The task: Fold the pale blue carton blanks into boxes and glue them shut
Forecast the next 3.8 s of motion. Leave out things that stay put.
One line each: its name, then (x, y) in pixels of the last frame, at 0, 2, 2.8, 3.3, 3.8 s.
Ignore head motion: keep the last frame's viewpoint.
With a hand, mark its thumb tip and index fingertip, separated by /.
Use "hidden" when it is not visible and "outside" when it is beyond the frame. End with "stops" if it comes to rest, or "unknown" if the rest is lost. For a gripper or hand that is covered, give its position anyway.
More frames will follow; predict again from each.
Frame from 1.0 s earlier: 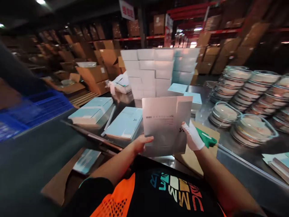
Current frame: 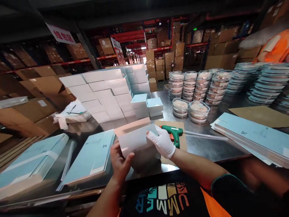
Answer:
pale blue carton: (139, 146) (135, 141) (136, 143) (148, 146) (145, 149)
green hot glue gun: (173, 133) hidden (166, 130) (160, 128) (154, 127)
left hand: (132, 153)/(122, 142) (128, 134)/(124, 130) (122, 136)/(120, 130) (137, 139)/(136, 132) (138, 144)/(141, 138)

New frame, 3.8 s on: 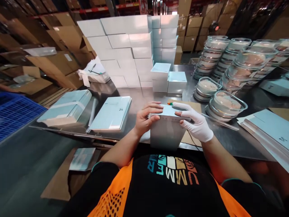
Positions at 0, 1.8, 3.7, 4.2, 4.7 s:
pale blue carton: (166, 125) (217, 106) (153, 118) stops
green hot glue gun: (171, 104) (171, 104) (181, 111) (176, 110) (172, 91)
left hand: (160, 118)/(163, 113) (198, 116)/(199, 108) (149, 124)/(146, 115) (148, 127)/(144, 118) (149, 127)/(145, 119)

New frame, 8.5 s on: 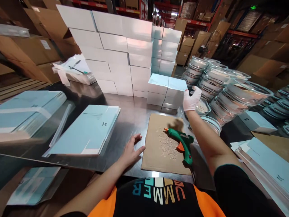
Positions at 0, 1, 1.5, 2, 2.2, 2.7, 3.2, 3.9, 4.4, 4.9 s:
pale blue carton: (88, 129) (94, 128) (119, 139) (174, 162) (181, 157) (173, 166) (152, 157) (158, 167) (162, 165) (162, 163)
green hot glue gun: (182, 142) (182, 142) (182, 142) hidden hidden hidden (183, 140) (190, 141) (202, 143) (186, 147)
left hand: (144, 146)/(140, 135) (88, 128)/(73, 130) unknown

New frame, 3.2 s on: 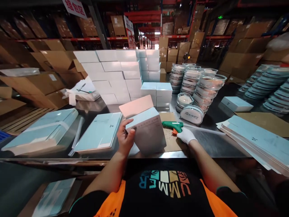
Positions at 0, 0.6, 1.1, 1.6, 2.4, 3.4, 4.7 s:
pale blue carton: (145, 128) (149, 132) (152, 130) (153, 131) (156, 132) (150, 121) (155, 133)
green hot glue gun: (174, 127) (174, 121) (175, 114) (174, 127) hidden (186, 123) (186, 123)
round clear plastic container: (192, 115) (192, 115) (192, 115) (192, 115) (192, 115) (191, 108) hidden
left hand: (132, 130)/(131, 122) (145, 124)/(142, 118) (149, 125)/(144, 119) (141, 120)/(141, 116) (151, 130)/(153, 126) (140, 136)/(132, 122) (152, 141)/(146, 131)

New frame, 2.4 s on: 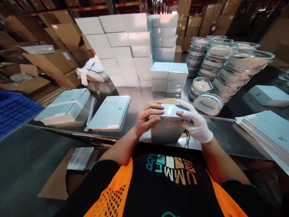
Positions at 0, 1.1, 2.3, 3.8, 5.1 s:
pale blue carton: (166, 122) (158, 108) (162, 121) (161, 119) (163, 123)
green hot glue gun: hidden (208, 117) (208, 117) (186, 110) (169, 109)
round clear plastic container: (207, 105) (212, 97) hidden hidden hidden
left hand: (161, 119)/(163, 114) (148, 122)/(140, 107) (160, 129)/(154, 118) (161, 117)/(155, 111) (157, 122)/(159, 118)
right hand: (179, 121)/(176, 115) (212, 102)/(229, 91) unknown

